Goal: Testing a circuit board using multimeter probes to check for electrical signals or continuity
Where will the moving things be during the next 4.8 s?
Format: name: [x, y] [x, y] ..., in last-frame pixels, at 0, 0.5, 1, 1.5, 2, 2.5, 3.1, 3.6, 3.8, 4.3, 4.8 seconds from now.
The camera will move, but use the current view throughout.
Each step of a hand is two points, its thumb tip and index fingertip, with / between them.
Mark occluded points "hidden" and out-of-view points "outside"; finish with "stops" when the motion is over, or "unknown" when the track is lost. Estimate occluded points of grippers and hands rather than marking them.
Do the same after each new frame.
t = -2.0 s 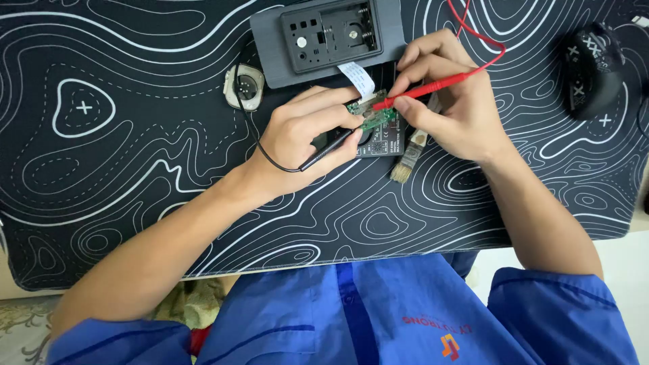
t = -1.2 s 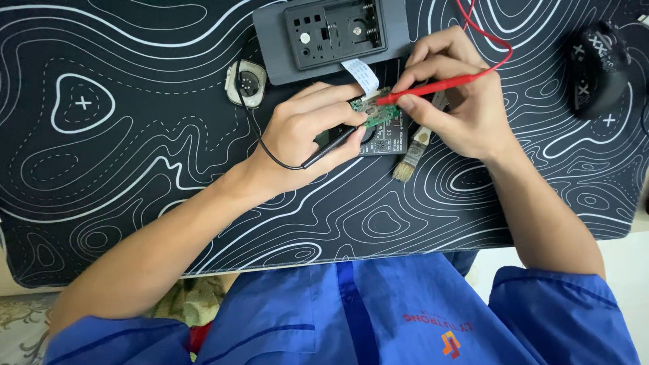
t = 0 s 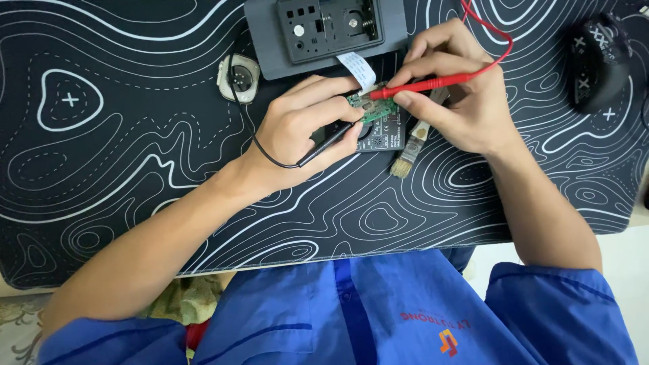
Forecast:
red multimeter probe: [422, 86] [429, 80] [426, 83] [418, 92] [425, 85] [427, 85] [446, 77] [441, 79] stops
right hand: [396, 92]/[393, 79] [403, 85]/[400, 76] [400, 88]/[396, 78] [393, 98]/[388, 89] [400, 88]/[397, 79] [402, 87]/[400, 80] [422, 79]/[420, 70] [414, 83]/[412, 72] stops

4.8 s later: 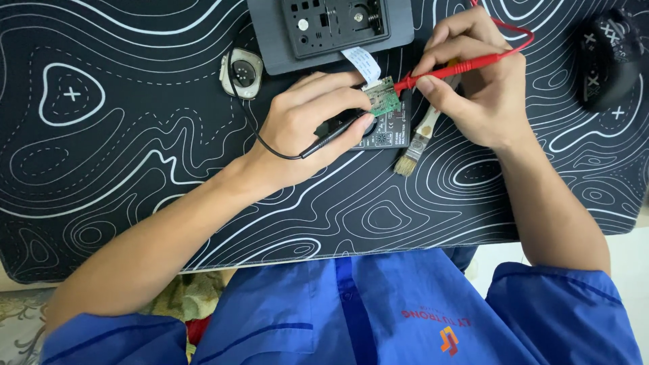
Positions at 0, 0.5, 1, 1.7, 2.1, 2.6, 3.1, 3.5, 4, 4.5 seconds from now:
red multimeter probe: [447, 72] [449, 78] [443, 84] [443, 85] [442, 88] [436, 98] stops
black multimeter probe: [329, 137] [327, 135] [328, 135] [301, 146] [295, 147] [306, 143] [307, 139] [308, 139] [302, 139] [319, 136]
left hand: [370, 114]/[368, 108] [370, 115]/[366, 111] [370, 114]/[367, 110] [346, 130]/[344, 119] [341, 135]/[337, 124] [352, 127]/[344, 121] [354, 120]/[352, 120] [346, 139]/[346, 113] [344, 133]/[345, 118] [360, 128]/[361, 114]
right hand: [418, 74]/[417, 69] [422, 77]/[423, 75] [416, 83]/[414, 80] [416, 86]/[415, 81] [415, 89]/[415, 82] [406, 100]/[406, 90] [405, 100]/[403, 96] stops

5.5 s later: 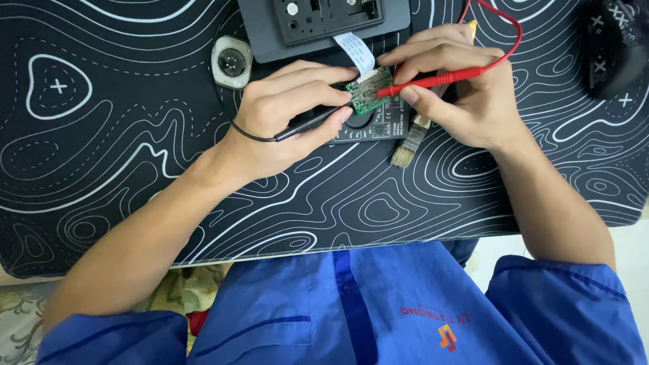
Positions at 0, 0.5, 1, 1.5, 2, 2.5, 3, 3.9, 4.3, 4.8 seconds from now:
red multimeter probe: [430, 82] [426, 84] [433, 74] [428, 73] [429, 71] [434, 70] [428, 75] [435, 71] stops
right hand: [399, 88]/[397, 82] [395, 93]/[395, 87] [403, 76]/[402, 74] [398, 77]/[396, 71] [400, 74]/[399, 69] [404, 73]/[404, 63] [396, 80]/[394, 69] [406, 77]/[401, 63] stops

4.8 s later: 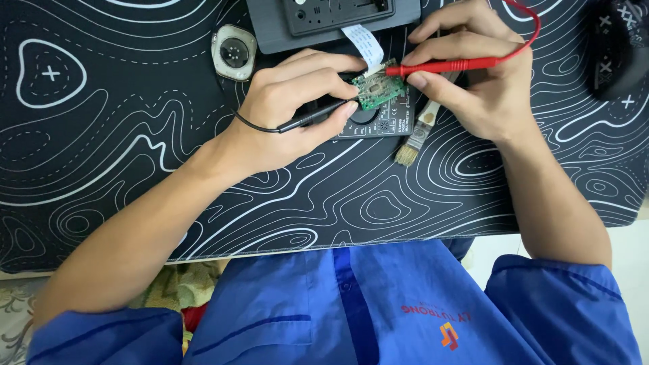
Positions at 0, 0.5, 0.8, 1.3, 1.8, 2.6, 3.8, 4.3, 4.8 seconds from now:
right hand: [410, 71]/[408, 59] [402, 75]/[400, 63] [400, 76]/[398, 64] [411, 68]/[408, 59] [398, 74]/[399, 61] [399, 74]/[396, 65] [417, 66]/[413, 61] [405, 76]/[403, 66] [402, 73]/[403, 63]

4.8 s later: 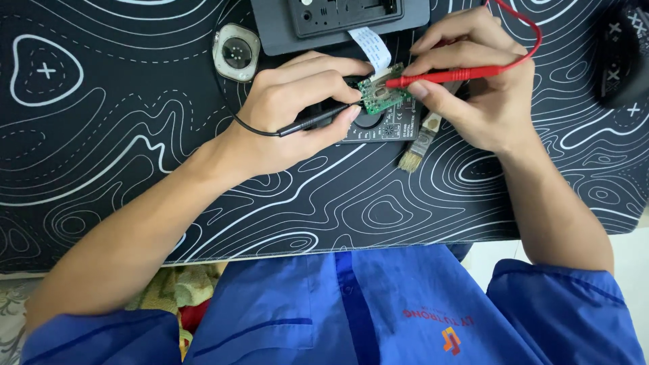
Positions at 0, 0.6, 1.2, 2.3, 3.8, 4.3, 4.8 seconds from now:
red multimeter probe: [443, 77] [452, 71] [441, 75] [449, 72] [448, 73] [453, 69] [468, 61]
right hand: [409, 77]/[409, 67] [418, 70]/[417, 61] [407, 77]/[406, 64] [414, 70]/[412, 64] [415, 73]/[412, 65] [421, 70]/[419, 62] [436, 59]/[434, 53]

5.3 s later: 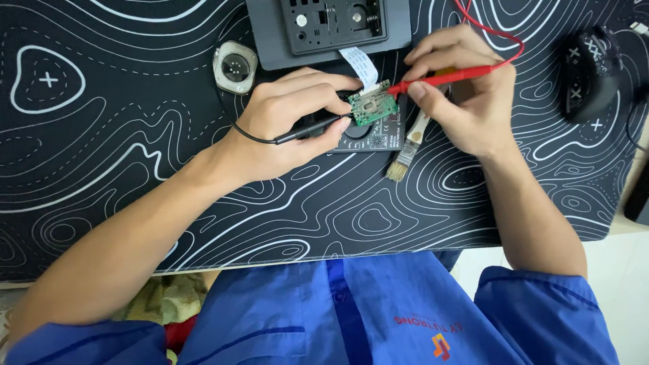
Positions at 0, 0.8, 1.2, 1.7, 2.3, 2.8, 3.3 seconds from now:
red multimeter probe: [440, 79] [444, 82] [439, 85] [433, 89] [424, 93] [429, 90] [420, 91]
right hand: [410, 77]/[409, 74] [414, 80]/[414, 77] [410, 86]/[410, 79] [402, 90]/[402, 83] [391, 94]/[393, 88] [397, 91]/[399, 85] [390, 91]/[390, 84]

